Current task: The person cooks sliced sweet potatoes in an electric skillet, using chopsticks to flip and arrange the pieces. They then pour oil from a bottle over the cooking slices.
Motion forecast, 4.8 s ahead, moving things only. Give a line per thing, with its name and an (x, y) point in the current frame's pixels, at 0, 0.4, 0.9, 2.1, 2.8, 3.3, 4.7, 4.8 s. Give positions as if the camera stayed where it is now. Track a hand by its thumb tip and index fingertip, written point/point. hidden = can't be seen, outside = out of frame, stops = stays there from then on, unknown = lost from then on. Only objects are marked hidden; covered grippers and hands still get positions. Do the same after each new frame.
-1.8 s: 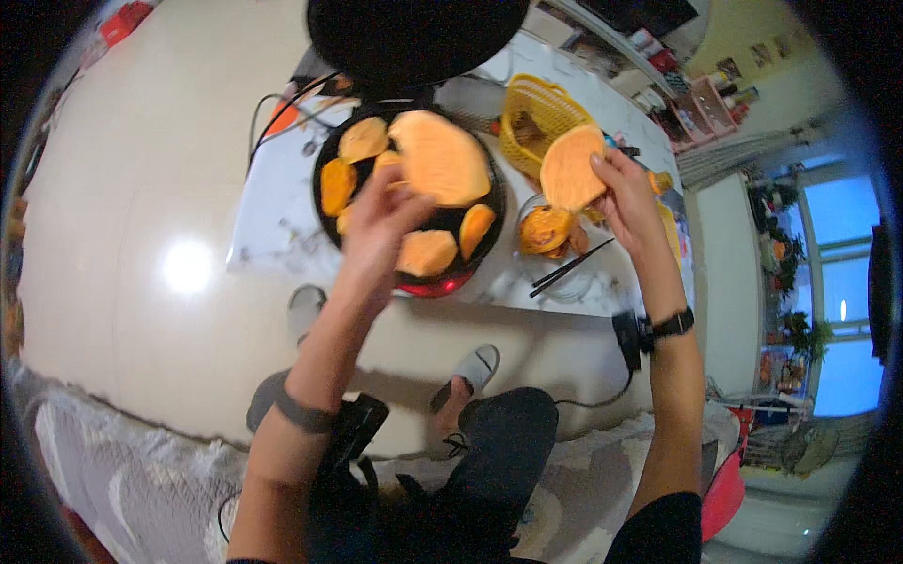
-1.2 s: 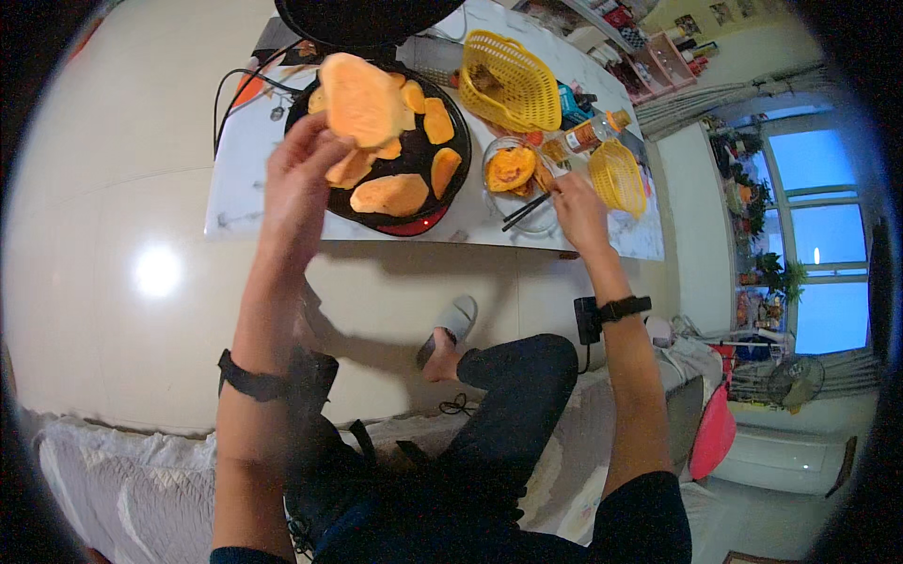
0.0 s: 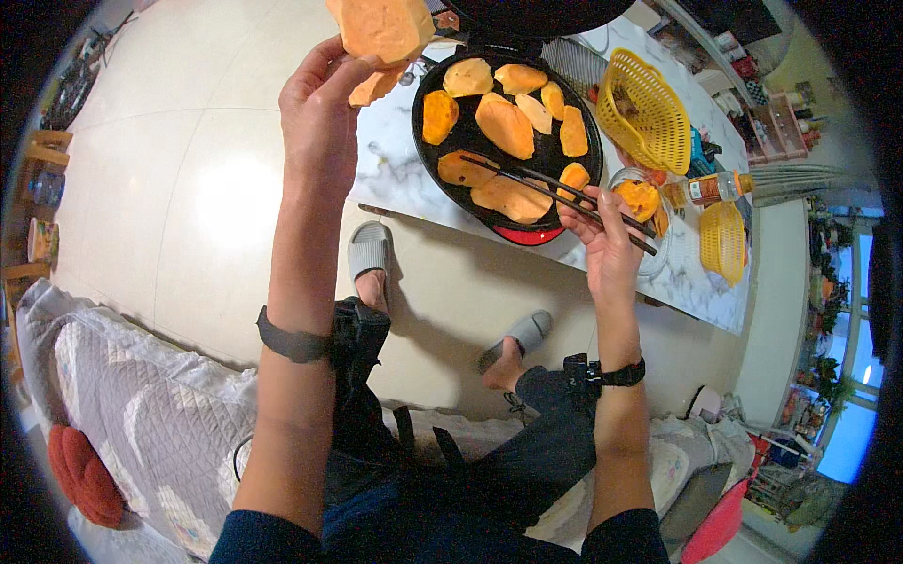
dark chopsticks: (559, 195) (544, 187) (539, 177) (558, 157) (712, 260) (699, 266) (685, 239) (685, 239)
round raw sweet potato slice: (384, 24) (372, 24) (348, 36) (353, 40) (435, 49) (444, 46) (521, 126) (457, 111)
large raw sweet potato slice: (374, 85) (367, 85) (351, 95) (352, 100) (401, 97) (406, 95) (625, 194) (634, 203)
deep orange cooked sweet potato slice: (439, 116) (439, 116) (439, 116) (471, 98) (682, 194) (640, 205) stops
left hand: (372, 55)/(368, 35) (363, 54)/(359, 36) (345, 66)/(344, 52) (349, 72)/(348, 58) (398, 71)/(398, 58) (405, 69)/(402, 56) (498, 150)/(493, 126) (438, 121)/(426, 97)
right hand: (610, 193)/(592, 189) (579, 197)/(564, 175) (571, 183)/(549, 161) (611, 179)/(584, 161) (734, 290)/(723, 269) (719, 281)/(713, 268) (622, 200)/(616, 185) (642, 207)/(638, 190)

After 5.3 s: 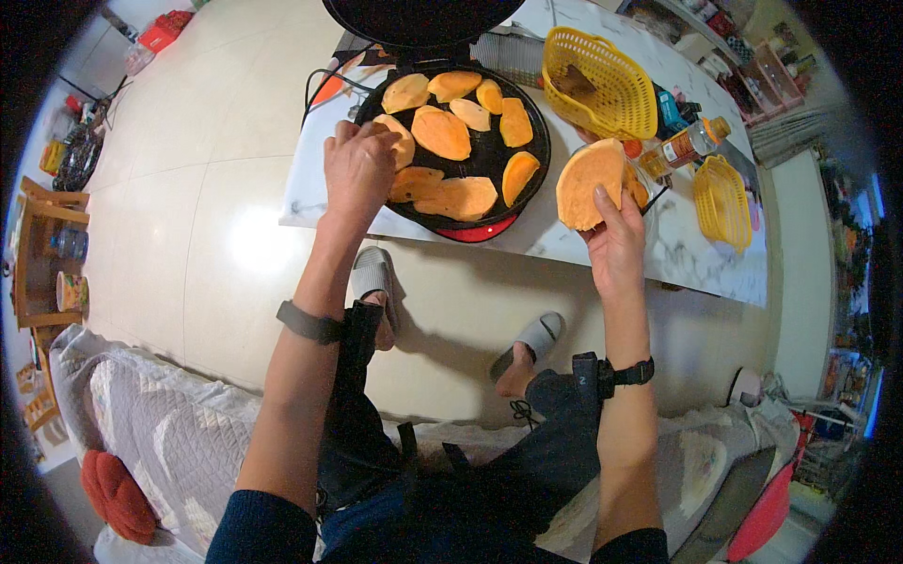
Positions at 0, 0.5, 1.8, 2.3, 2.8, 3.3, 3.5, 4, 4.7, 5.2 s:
dark chopsticks: (655, 199) (655, 199) (706, 219) (544, 202) (577, 213) (588, 202) (597, 208) (603, 213) (587, 225) (591, 229)
large raw sweet potato slice: (590, 183) (561, 183) (363, 68) (361, 69) (421, 95) (466, 143) (475, 148) (489, 151) stops
left hand: (385, 154)/(393, 138) (390, 155)/(395, 140) (344, 103)/(337, 92) (342, 99)/(335, 89) (392, 115)/(389, 98) (436, 144)/(436, 125) (443, 146)/(446, 129) (460, 156)/(465, 144) (408, 159)/(407, 151) (398, 180)/(401, 160)
right hand: (602, 187)/(599, 169) (577, 184)/(579, 167) (700, 245)/(696, 234) (554, 204)/(546, 193) (591, 213)/(581, 204) (598, 203)/(587, 193) (596, 200)/(588, 189) (609, 210)/(599, 196) (617, 218)/(600, 213) (627, 220)/(609, 217)

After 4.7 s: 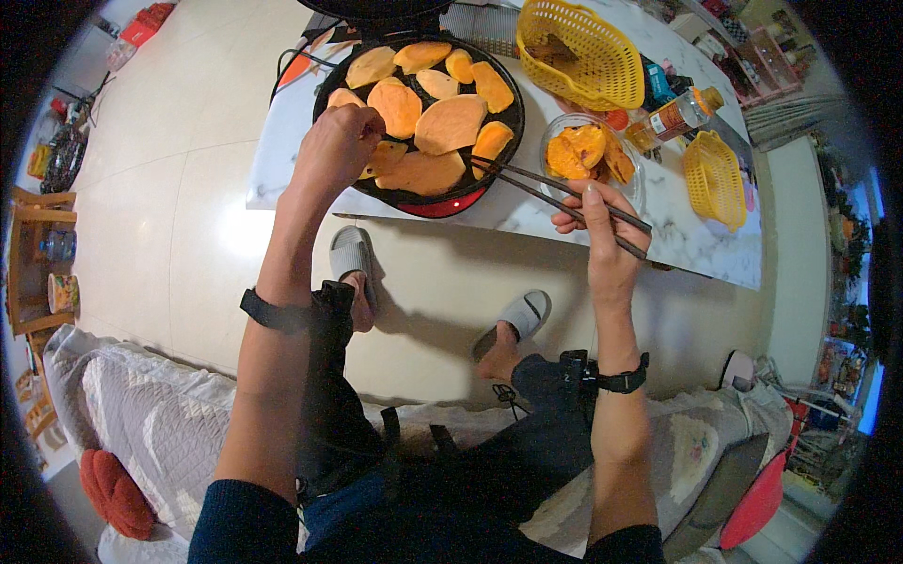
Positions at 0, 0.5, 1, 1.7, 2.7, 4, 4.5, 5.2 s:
dark chopsticks: (562, 197) (566, 201) (565, 202) (574, 190) (530, 163) (619, 199) stops
cooking oil bottle: (672, 120) (672, 120) (672, 120) (672, 120) (672, 120) (672, 120) (678, 122) (617, 478)
left hand: (372, 134)/(372, 126) (362, 156)/(365, 135) (380, 142)/(366, 135) (388, 141)/(380, 133) (425, 143)/(420, 141) (459, 213)/(456, 209) (478, 220)/(486, 206) (581, 477)/(666, 449)
right hand: (594, 189)/(576, 184) (606, 191)/(587, 189) (604, 193)/(587, 190) (611, 190)/(593, 186) (542, 172)/(532, 160) (646, 197)/(669, 179) (675, 105)/(700, 111) (582, 415)/(643, 347)

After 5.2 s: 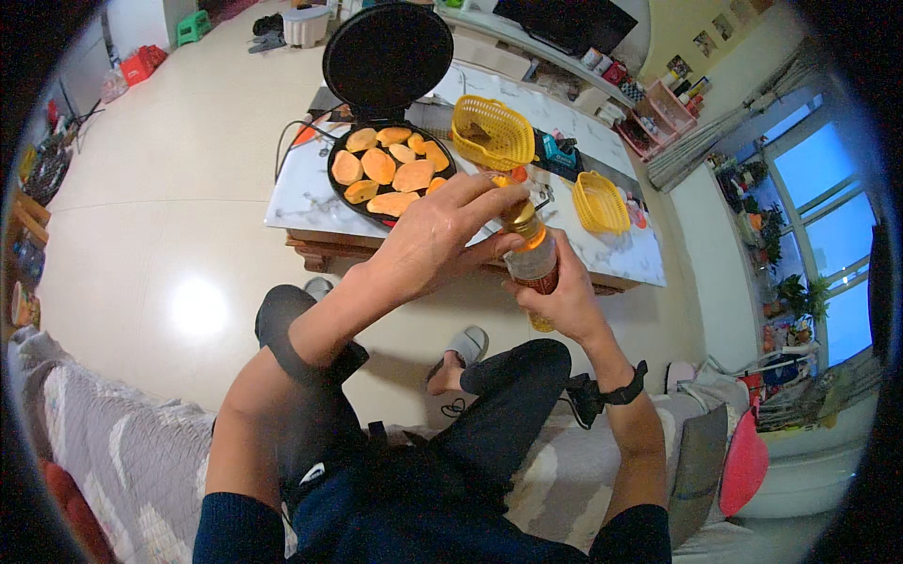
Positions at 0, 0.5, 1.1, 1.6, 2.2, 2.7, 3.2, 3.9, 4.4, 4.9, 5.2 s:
cooking oil bottle: (533, 262) (495, 400) (471, 466) (460, 429) (491, 322) (523, 168) (501, 149) stops
left hand: (509, 242)/(521, 190) (469, 344)/(480, 312) (451, 373)/(450, 346) (446, 364)/(442, 327) (400, 244)/(427, 236) (275, 175)/(275, 178) (256, 166)/(261, 184) (262, 187)/(265, 182) stops
right hand: (513, 285)/(531, 235) (469, 384)/(495, 314) (456, 436)/(457, 364) (435, 406)/(458, 338) (484, 332)/(507, 268) (527, 185)/(542, 143) (514, 171)/(519, 131) (510, 169)/(514, 129) stops

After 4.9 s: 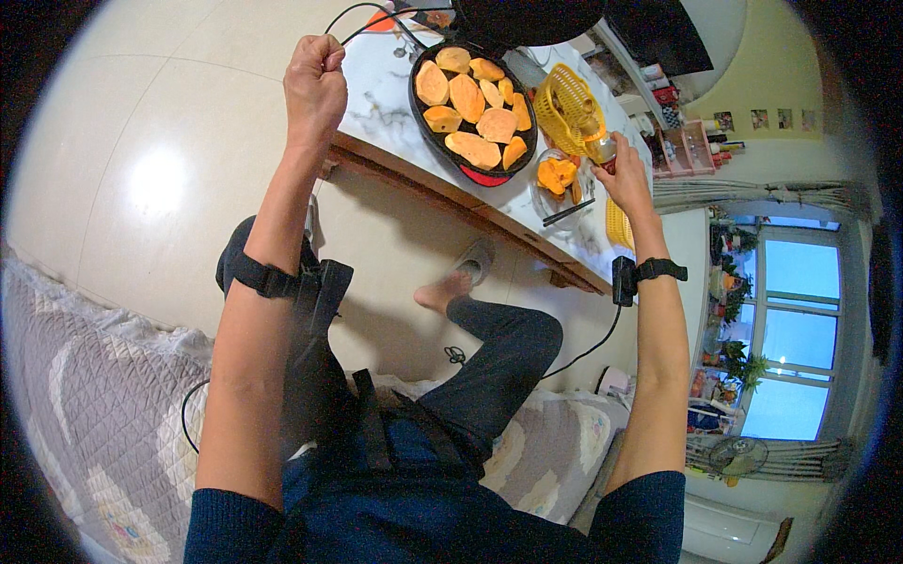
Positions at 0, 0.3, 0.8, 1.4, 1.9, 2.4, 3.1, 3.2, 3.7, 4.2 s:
cooking oil bottle: (602, 151) (602, 150) (602, 148) (603, 148) (602, 147) (602, 146) (599, 146) (597, 145) (586, 139) (577, 128)
right hand: (597, 167)/(616, 132) (597, 166)/(614, 131) (599, 165)/(615, 130) (599, 165)/(615, 130) (599, 164)/(616, 128) (598, 163)/(615, 128) (596, 163)/(612, 126) (595, 163)/(611, 125) (581, 157)/(598, 116) (576, 149)/(587, 103)

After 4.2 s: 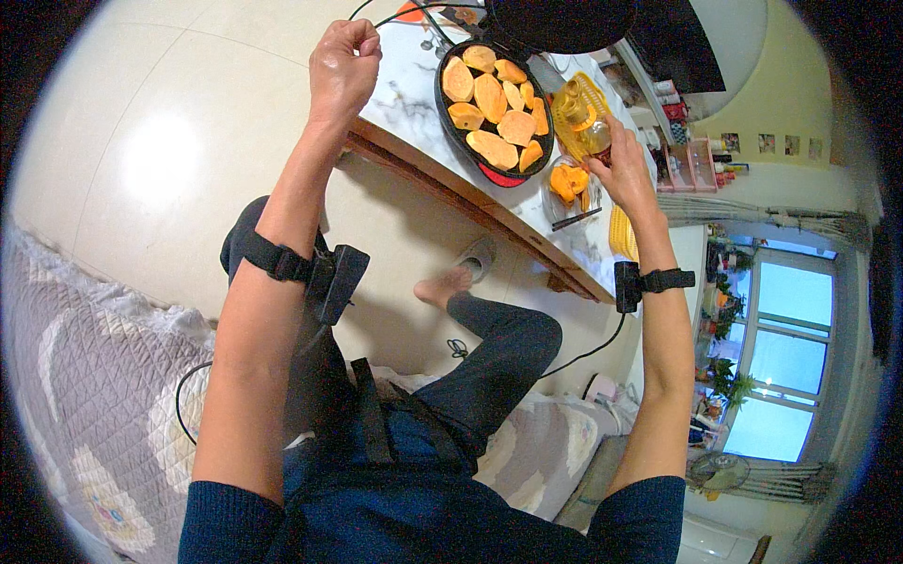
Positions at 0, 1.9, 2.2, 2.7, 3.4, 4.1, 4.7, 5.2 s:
cooking oil bottle: (595, 138) (579, 79) (575, 65) (563, 59) (573, 61) (580, 74) (584, 84) (587, 85)
right hand: (592, 158)/(609, 115) (579, 99)/(591, 58) (574, 86)/(585, 49) (563, 79)/(575, 40) (571, 78)/(584, 44) (579, 92)/(592, 58) (583, 100)/(596, 66) (587, 100)/(600, 66)

